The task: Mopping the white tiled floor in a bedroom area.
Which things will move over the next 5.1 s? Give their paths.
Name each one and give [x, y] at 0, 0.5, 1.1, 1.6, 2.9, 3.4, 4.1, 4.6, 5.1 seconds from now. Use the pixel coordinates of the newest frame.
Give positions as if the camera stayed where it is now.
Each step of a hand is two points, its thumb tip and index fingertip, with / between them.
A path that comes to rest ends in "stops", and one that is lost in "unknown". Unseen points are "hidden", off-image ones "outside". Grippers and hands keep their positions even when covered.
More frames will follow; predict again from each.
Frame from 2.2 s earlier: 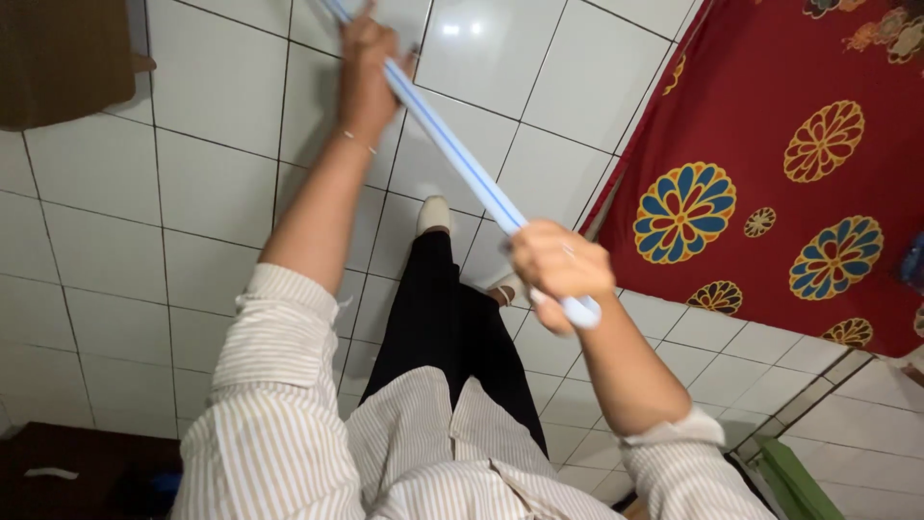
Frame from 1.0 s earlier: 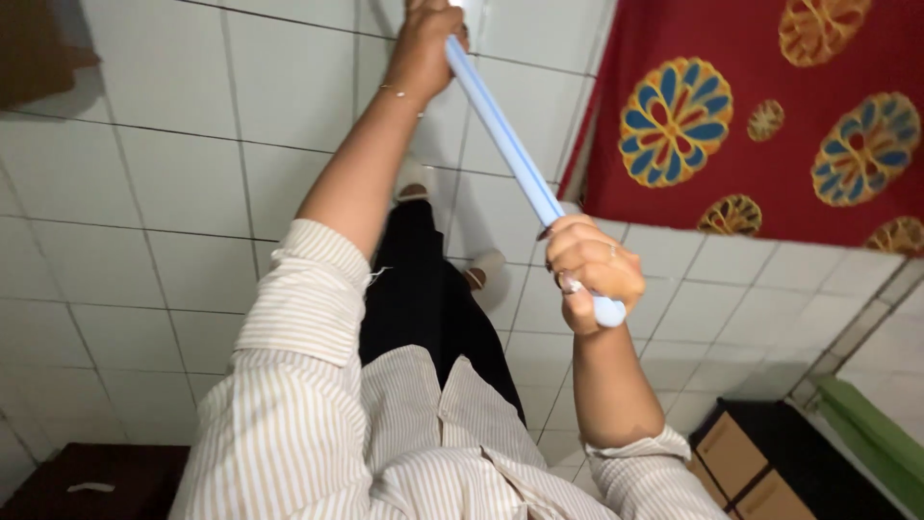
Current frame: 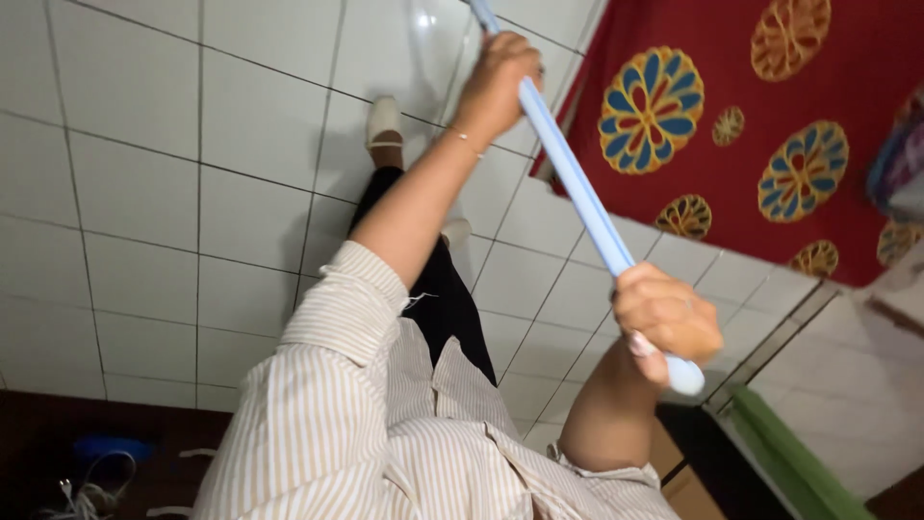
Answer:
string mop with light blue handle: [534, 107] outside outside outside outside outside outside outside [574, 171]
left hand: [533, 73]/[527, 78] outside outside outside outside outside outside outside [558, 144]/[559, 145]
right hand: [631, 343]/[637, 335] [284, 22]/[314, 37] outside outside/[545, 29] outside outside outside [397, 40]/[416, 52] [682, 389]/[682, 391]

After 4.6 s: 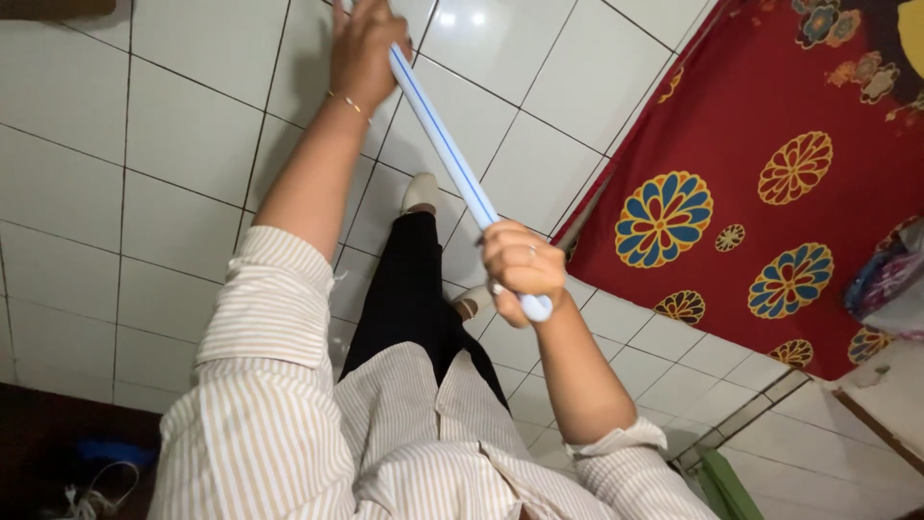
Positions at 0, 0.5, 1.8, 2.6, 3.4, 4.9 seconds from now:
string mop with light blue handle: [407, 79] [602, 329] [326, 160] [369, 186] [557, 397] [402, 286]
left hand: [397, 47]/[398, 55] [586, 275]/[587, 277] [324, 116]/[299, 83] [375, 163]/[366, 128] [535, 338]/[555, 343] [368, 231]/[387, 214]
right hand: [495, 285]/[504, 285] outside [380, 307]/[391, 309] [447, 393]/[443, 380] outside [475, 469]/[473, 449]

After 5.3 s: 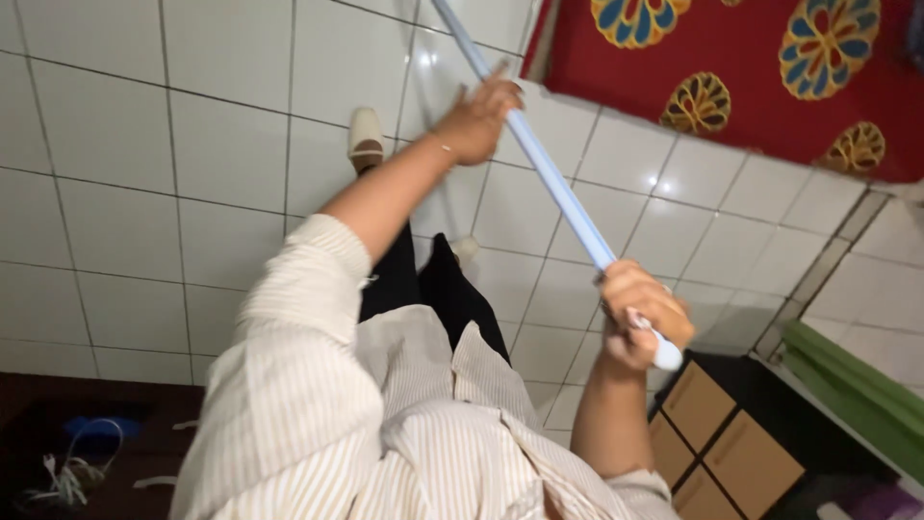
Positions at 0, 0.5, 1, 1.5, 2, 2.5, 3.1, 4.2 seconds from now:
string mop with light blue handle: [518, 124] [611, 199] outside [256, 22] [562, 189] [575, 233] [225, 80] [513, 191]
left hand: [488, 126]/[518, 112] [578, 195]/[607, 183] [334, 16]/outside [296, 52]/[266, 13] [543, 180]/[557, 158] [551, 220]/[570, 208] [277, 90]/[250, 67] [517, 170]/[512, 157]
right hand: [627, 318]/[627, 325] [738, 426]/[737, 425] [391, 139]/[409, 146] [362, 147]/[379, 157] [649, 386]/[650, 389] [691, 464]/[698, 460] [309, 238]/[336, 238] [653, 386]/[654, 384]

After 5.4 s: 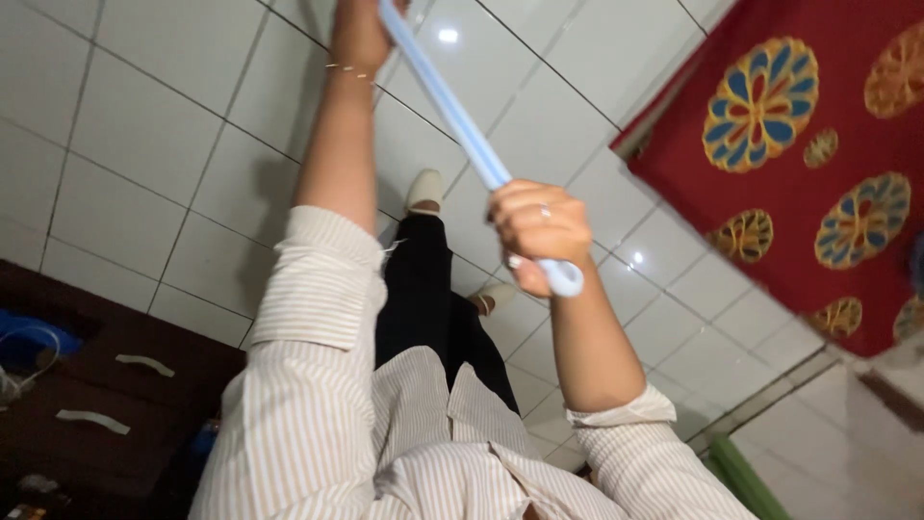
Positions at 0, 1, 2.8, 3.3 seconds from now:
string mop with light blue handle: [416, 58] [619, 21] outside outside
left hand: outside [600, 56]/[607, 17] outside outside
right hand: [510, 252]/[520, 255] outside/[862, 274] outside [576, 26]/[589, 43]

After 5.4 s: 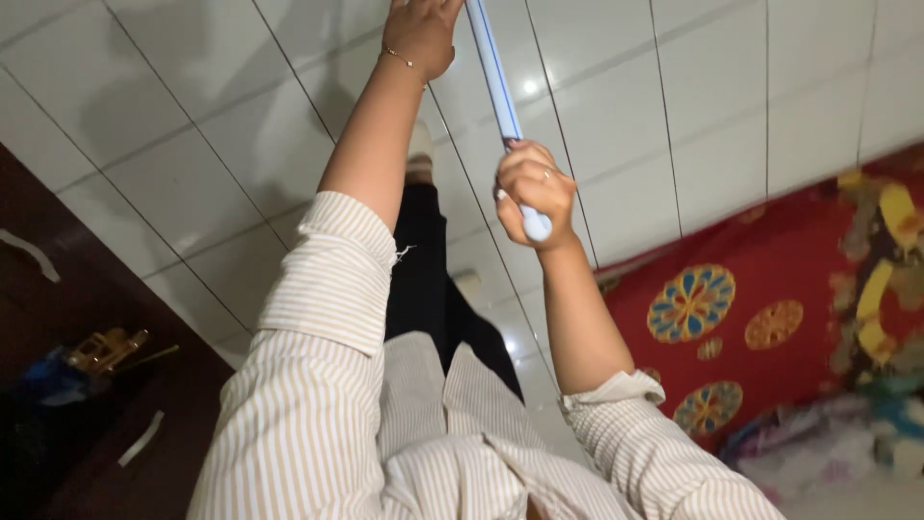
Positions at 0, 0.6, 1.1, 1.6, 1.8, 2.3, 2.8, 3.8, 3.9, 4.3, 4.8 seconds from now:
string mop with light blue handle: [489, 61] [609, 312] [451, 64] outside [381, 13] [524, 363] [513, 375] outside outside outside outside
right hand: [502, 193]/[510, 200] outside [517, 307]/[525, 298] [364, 21]/[370, 25] [409, 128]/[415, 136] [536, 501]/[542, 499] outside [403, 159]/[432, 139] [418, 146]/[442, 122] [367, 195]/[387, 204] [357, 71]/[383, 136]

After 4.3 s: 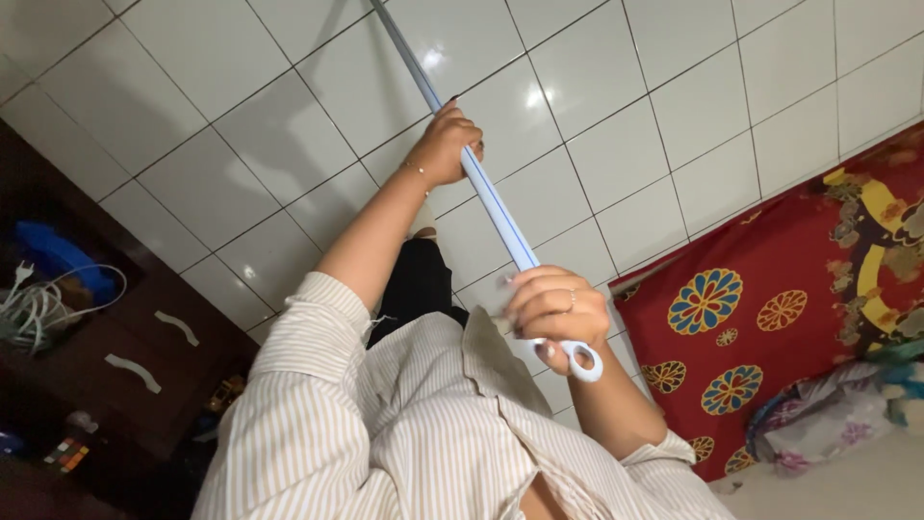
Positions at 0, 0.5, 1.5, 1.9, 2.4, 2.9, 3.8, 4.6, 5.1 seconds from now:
string mop with light blue handle: [468, 156] [446, 122] [451, 138] [453, 138] [446, 126] [490, 161] [497, 159] [564, 389] [449, 314]
left hand: [474, 151]/[467, 154] [441, 125]/[449, 115] [438, 144]/[457, 139] [439, 146]/[459, 135] [440, 128]/[451, 127] [501, 153]/[499, 156] [398, 270]/[388, 255] [575, 359]/[574, 353] [479, 259]/[472, 221]
right hand: [543, 342]/[532, 329] [506, 263]/[511, 281] [517, 291]/[514, 304] [518, 284]/[515, 300] [506, 273]/[506, 287] [531, 320]/[526, 326] [529, 237]/[526, 226] outside [564, 474]/[551, 437]

